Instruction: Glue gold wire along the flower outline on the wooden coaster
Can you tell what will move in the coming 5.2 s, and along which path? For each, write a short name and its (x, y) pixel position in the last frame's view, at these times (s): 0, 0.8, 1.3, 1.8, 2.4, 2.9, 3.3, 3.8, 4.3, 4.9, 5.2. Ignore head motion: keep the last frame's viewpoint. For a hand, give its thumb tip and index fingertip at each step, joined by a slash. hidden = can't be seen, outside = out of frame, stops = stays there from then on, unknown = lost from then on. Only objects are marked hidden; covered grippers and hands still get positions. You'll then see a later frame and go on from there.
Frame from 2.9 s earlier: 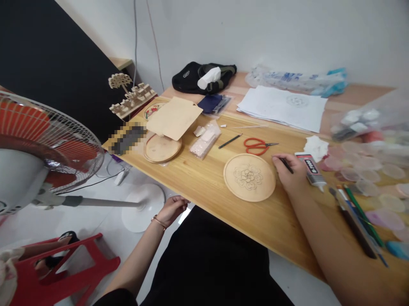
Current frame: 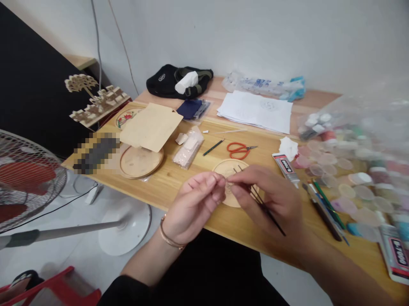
black tweezers: (263, 207) (311, 238) (319, 252) (329, 266) (329, 266) (323, 264) (328, 262) (335, 259) (337, 261) (335, 260) (331, 259)
left hand: (220, 176)/(221, 182) (260, 197)/(260, 185) (275, 210)/(283, 201) (279, 221)/(296, 215) (279, 217)/(287, 213) (275, 216)/(297, 213) (280, 219)/(311, 215) (284, 221)/(312, 219) (283, 219)/(299, 218) (280, 214)/(291, 210) (275, 215)/(301, 212)
right hand: (235, 187)/(228, 187) (274, 203)/(259, 184) (289, 226)/(279, 201) (293, 227)/(280, 222) (302, 247)/(280, 219) (284, 236)/(279, 218) unknown

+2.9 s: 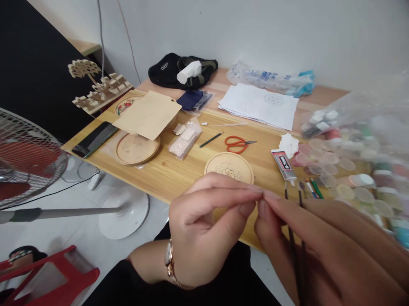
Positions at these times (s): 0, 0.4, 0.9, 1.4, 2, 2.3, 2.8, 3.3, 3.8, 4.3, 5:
black tweezers: (297, 252) (304, 251) (311, 249) (310, 249) (308, 248) (305, 247) (311, 245) (311, 241) (309, 240) (318, 240) (314, 242)
left hand: (254, 201)/(272, 196) (258, 204)/(286, 198) (262, 207)/(288, 203) (260, 204)/(275, 201) (258, 198)/(268, 194) (254, 201)/(277, 196) (261, 207)/(289, 202) (259, 194)/(262, 187) (269, 202)/(272, 195) (261, 195)/(266, 189) (262, 206)/(285, 200)

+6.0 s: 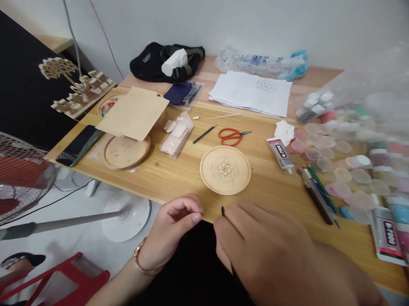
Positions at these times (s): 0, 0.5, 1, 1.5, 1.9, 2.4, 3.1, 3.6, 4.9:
black tweezers: (243, 223) (216, 212) (211, 223) (199, 243) (212, 258) (229, 280) outside outside (266, 196)
left hand: (203, 213)/(200, 216) (214, 223)/(213, 224) (210, 241)/(204, 241) (175, 217)/(170, 229) (159, 225)/(156, 221) (153, 214)/(151, 213) (149, 280)/(164, 269) (155, 279)/(159, 273) (163, 208)/(164, 207)

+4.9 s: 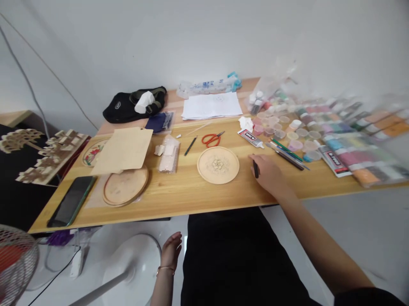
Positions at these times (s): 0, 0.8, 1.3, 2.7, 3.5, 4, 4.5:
black tweezers: (256, 168) (246, 166) stops
left hand: (178, 230)/(179, 231) (182, 237)/(180, 236) (154, 247)/(174, 238) (184, 237)/(182, 235) (186, 246)/(182, 240) (185, 245)/(181, 240) (178, 239)/(177, 238)
right hand: (253, 166)/(247, 157) (252, 164)/(243, 158) (174, 255)/(167, 221) (219, 168)/(217, 162) (218, 168)/(215, 163) (222, 160)/(217, 155) (139, 303)/(130, 289)

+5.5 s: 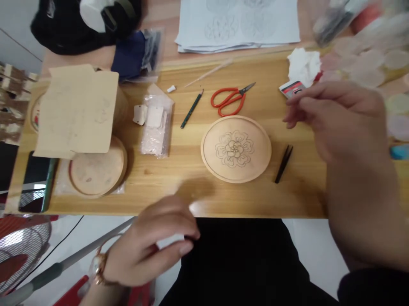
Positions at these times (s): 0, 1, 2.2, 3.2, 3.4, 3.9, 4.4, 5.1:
left hand: (190, 229)/(202, 232) (221, 149)/(224, 146) (222, 149)/(227, 145) (224, 147)/(226, 146) (223, 148)/(226, 146) (224, 147)/(227, 146) (224, 147)/(224, 150) (224, 147)/(226, 150)
right hand: (299, 105)/(292, 104) (261, 131)/(254, 123) (259, 130)/(255, 124) (259, 130)/(254, 123) (259, 131)/(253, 124) (257, 134)/(251, 127) (244, 146)/(235, 146) (242, 144)/(238, 145)

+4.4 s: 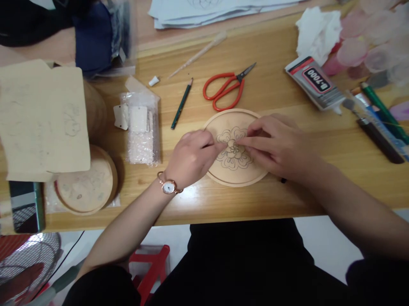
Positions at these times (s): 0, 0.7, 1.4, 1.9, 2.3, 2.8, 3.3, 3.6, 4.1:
round wooden coaster with flower outline: (235, 148) (235, 148) (236, 150) (231, 182) stops
left hand: (223, 149)/(223, 151) (223, 150)/(225, 151) (206, 125)/(210, 120) (208, 123)/(208, 118) (214, 173)/(216, 155) (189, 195)/(191, 184) (201, 213)/(202, 197) (196, 191)/(197, 176) (243, 118)/(242, 102)
right hand: (246, 146)/(235, 145) (243, 144)/(238, 144) (265, 123)/(255, 120) (271, 133)/(263, 132) (258, 144)/(242, 133) (252, 150)/(239, 144) (247, 149)/(242, 150) (240, 150)/(236, 139) (231, 146)/(229, 133)

